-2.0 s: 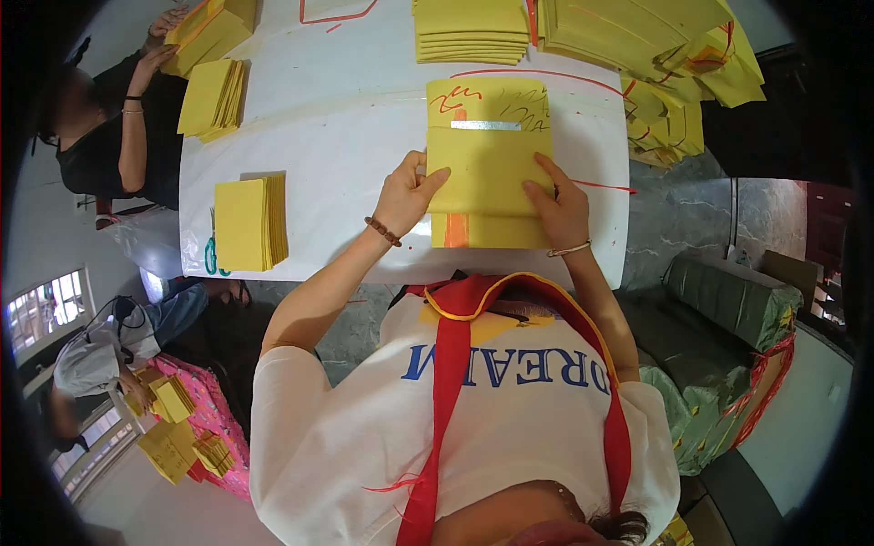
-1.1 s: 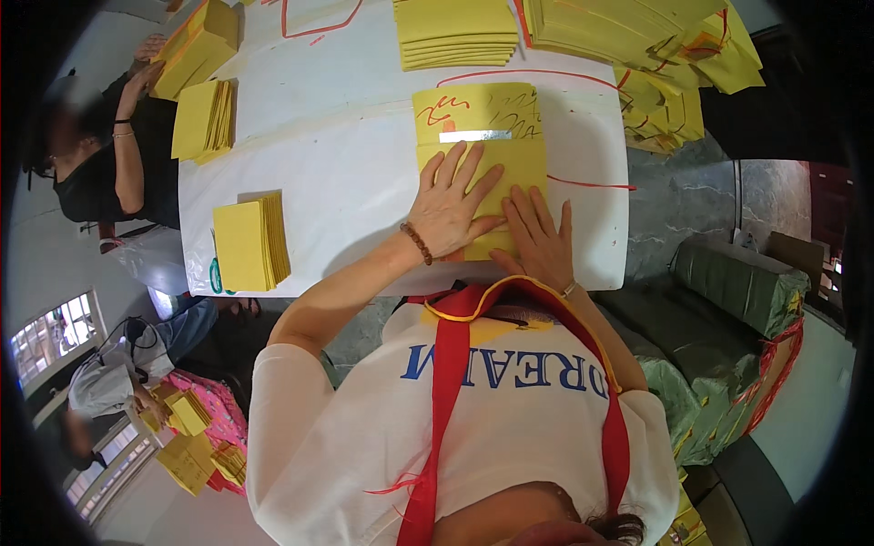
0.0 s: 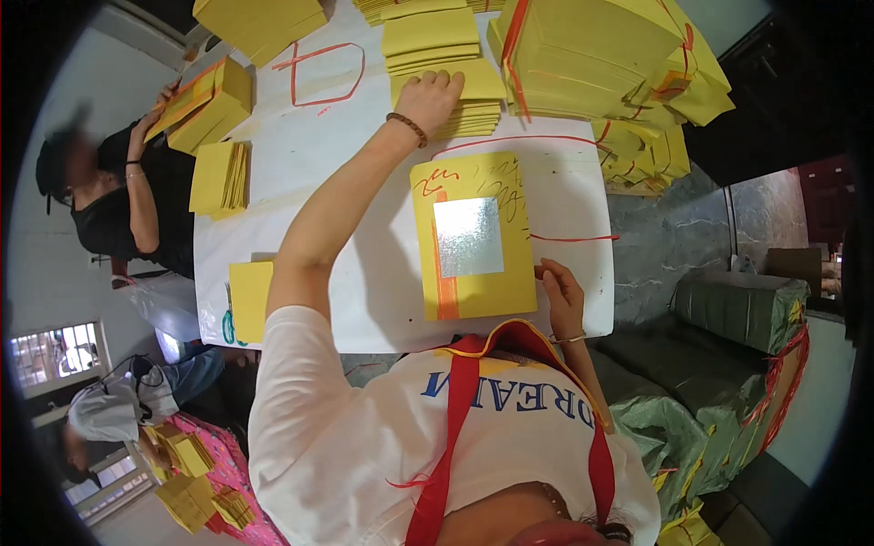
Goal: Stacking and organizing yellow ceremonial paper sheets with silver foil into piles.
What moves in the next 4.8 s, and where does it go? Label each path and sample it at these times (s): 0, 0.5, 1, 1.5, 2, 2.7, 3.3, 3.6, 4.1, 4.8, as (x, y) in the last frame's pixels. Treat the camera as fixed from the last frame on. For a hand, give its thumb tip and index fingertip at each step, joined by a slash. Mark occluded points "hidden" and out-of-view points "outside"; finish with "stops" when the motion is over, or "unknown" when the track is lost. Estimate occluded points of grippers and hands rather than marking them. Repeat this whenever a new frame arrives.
yellow foil paper bundle with scribbles: (472, 236) (472, 236) (472, 236) (472, 236) (474, 238) (472, 234) (471, 228) (472, 230) (476, 281) (477, 245)
left hand: (447, 94)/(454, 79) (464, 123)/(456, 92) (451, 100)/(445, 77) (415, 248)/(416, 224) (459, 323)/(462, 287) (446, 276)/(446, 277) (443, 269)/(446, 273) (440, 302)/(450, 263) (429, 317)/(450, 305) (435, 249)/(440, 249)
right hand: (547, 276)/(542, 261) (542, 276)/(540, 261) (545, 266)/(547, 245) (541, 248)/(527, 226) (537, 275)/(523, 260) (533, 280)/(524, 258) (538, 275)/(528, 251) (529, 269)/(525, 257) (521, 309)/(516, 293) (514, 255)/(521, 227)

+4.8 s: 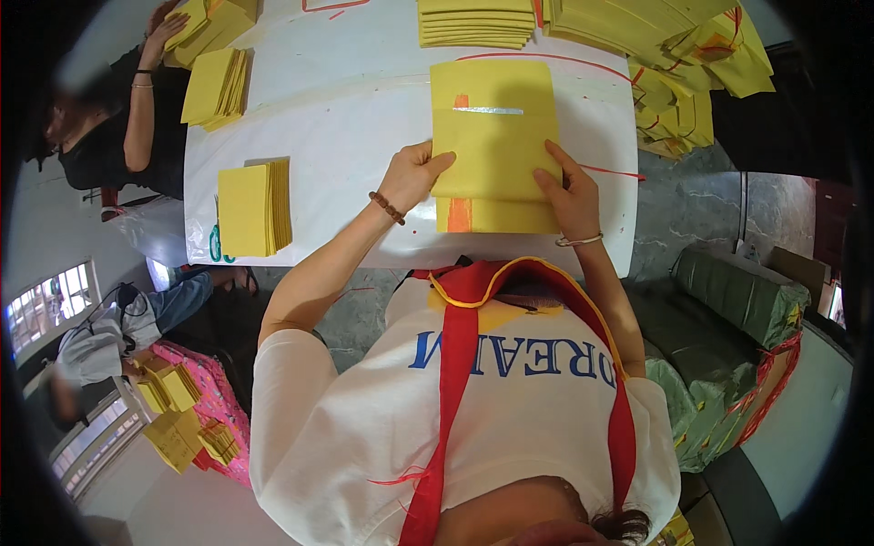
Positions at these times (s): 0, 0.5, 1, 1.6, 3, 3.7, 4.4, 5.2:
left hand: (450, 157)/(454, 159) (500, 162)/(502, 123) (508, 187)/(511, 147) (488, 203)/(508, 163) (467, 23)/outside (459, 36)/(490, 19) (459, 40)/(488, 30) (456, 38)/(495, 35)
right hand: (536, 173)/(545, 146) (536, 177)/(546, 148) (504, 212)/(522, 170) (526, 205)/(533, 165) (534, 189)/(529, 176) stops

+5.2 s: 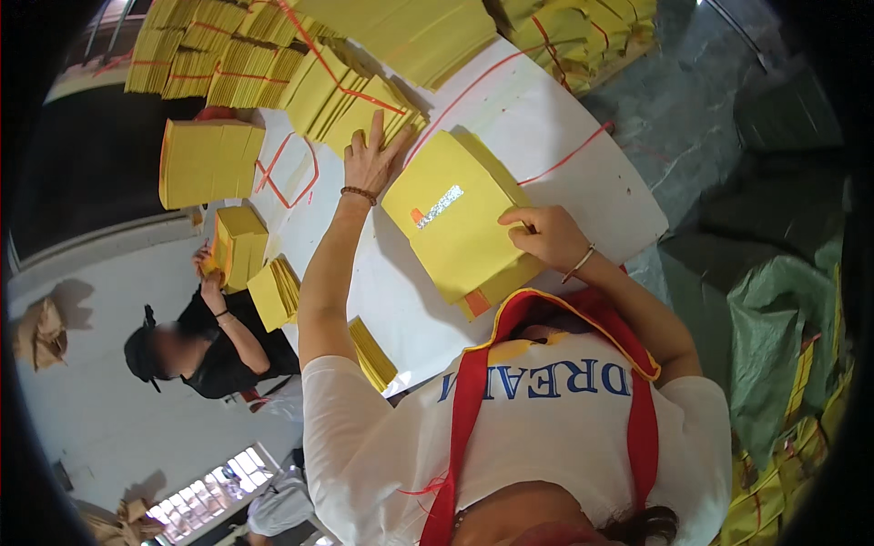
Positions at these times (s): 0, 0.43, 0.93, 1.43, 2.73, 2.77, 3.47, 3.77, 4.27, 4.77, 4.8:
yellow foil paper bundle with scribbles: (466, 242) (476, 235) (429, 244) (359, 213) (358, 226) stops
yellow foil paper bundle: (425, 172) (425, 172) (425, 172) (425, 172) (463, 223) (464, 222) (452, 216) stops
left hand: (388, 151)/(405, 128) (388, 187)/(354, 160) (391, 291)/(378, 265) (341, 235)/(334, 227) (491, 302)/(484, 283) (491, 301)/(484, 283) (458, 279)/(458, 260) (453, 289)/(456, 264) (472, 300)/(489, 279) (493, 299)/(488, 277) (493, 299)/(487, 277)
right hand: (515, 236)/(504, 224) (516, 232)/(506, 218) (475, 249)/(461, 231) (504, 211)/(493, 189) (525, 202)/(522, 211) (527, 198)/(523, 211) (528, 218)/(509, 200) (517, 217)/(498, 198) (521, 213)/(502, 207) (535, 209)/(508, 210) (535, 208)/(509, 209)

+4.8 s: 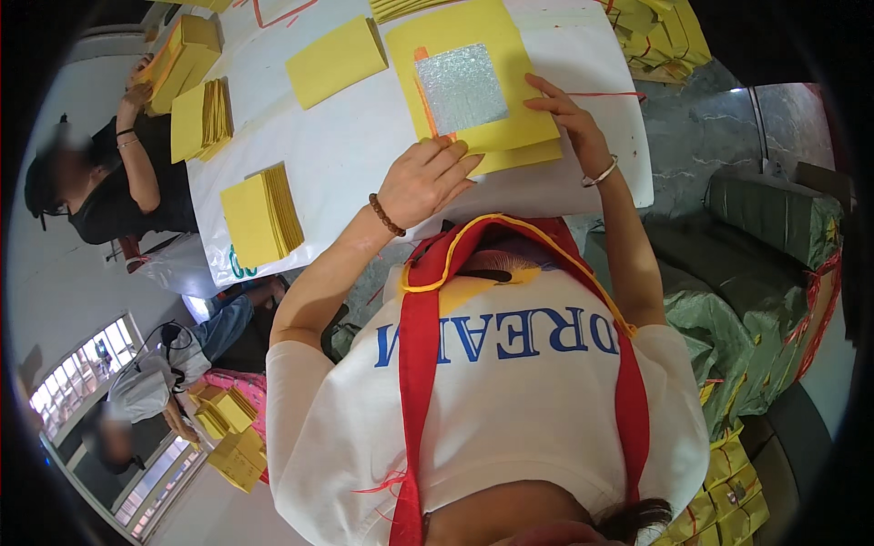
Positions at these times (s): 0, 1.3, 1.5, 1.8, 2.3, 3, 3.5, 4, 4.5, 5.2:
yellow foil paper bundle: (467, 83) (461, 74) (467, 95) (473, 113) (481, 89) (480, 83) (476, 85) (474, 86) (330, 56) (336, 58)
left hand: (465, 183)/(475, 155) (434, 144)/(437, 106) (422, 146)/(449, 128) (432, 164)/(440, 145) (434, 94)/(419, 116) (477, 93)/(466, 53) (499, 125)/(497, 82) (486, 118)/(497, 86) (340, 73)/(341, 42) (363, 77)/(355, 50)
right hand: (557, 114)/(525, 104) (530, 121)/(533, 105) (539, 127)/(535, 109) (540, 152)/(534, 137) (531, 106)/(535, 75) (529, 95)/(538, 72) (509, 161)/(515, 117) (568, 110)/(565, 87) (575, 126)/(569, 109) (540, 133)/(531, 118)

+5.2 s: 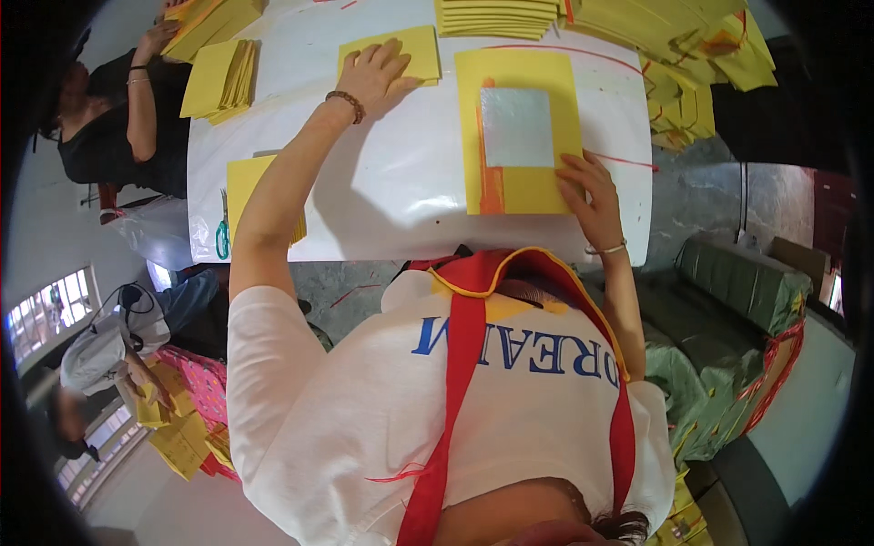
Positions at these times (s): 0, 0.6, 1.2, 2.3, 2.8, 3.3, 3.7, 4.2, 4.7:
yellow foil paper bundle: (519, 130) (521, 128) (520, 125) (515, 160) (513, 129) (518, 128) (515, 130) (517, 115) (388, 56)
left hand: (408, 85)/(407, 55) (493, 202)/(498, 186) (490, 179)/(490, 178) (453, 198)/(480, 185) (467, 131)/(462, 145) (489, 132)/(475, 104) (525, 176)/(533, 133) (508, 144)/(528, 121) (387, 85)/(403, 58)
right hand: (568, 187)/(563, 172) (583, 172)/(562, 172) (599, 169)/(561, 168) (563, 203)/(557, 188) (555, 144)/(573, 118) (556, 143)/(564, 134) (550, 158)/(569, 129) (605, 147)/(578, 129) (603, 171)/(602, 151)

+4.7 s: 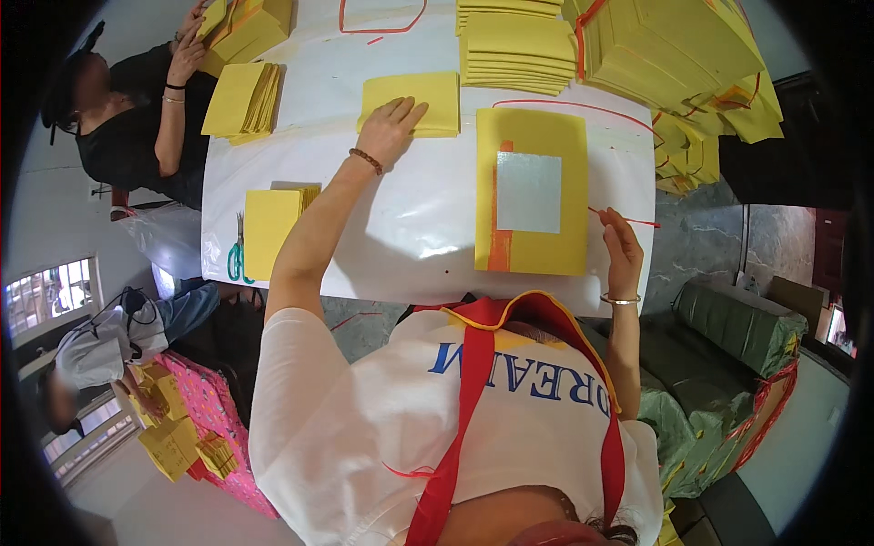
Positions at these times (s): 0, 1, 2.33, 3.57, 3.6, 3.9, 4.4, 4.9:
yellow foil paper bundle: (531, 192) (528, 184) (528, 183) (532, 203) (530, 215) (529, 202) (525, 190) (527, 191)
left hand: (406, 128)/(424, 103) (501, 263)/(510, 236) (494, 267)/(530, 251) (467, 231)/(496, 221) (465, 237)/(494, 228) (477, 232)/(485, 220) (481, 190)/(478, 195) (527, 238)/(546, 201)
right hand: (607, 229)/(607, 209) (563, 240)/(560, 228) (567, 240)/(566, 223) (574, 250)/(575, 228) (576, 254)/(575, 233) (562, 255)/(562, 236) (560, 208)/(570, 185) (561, 206)/(571, 185)

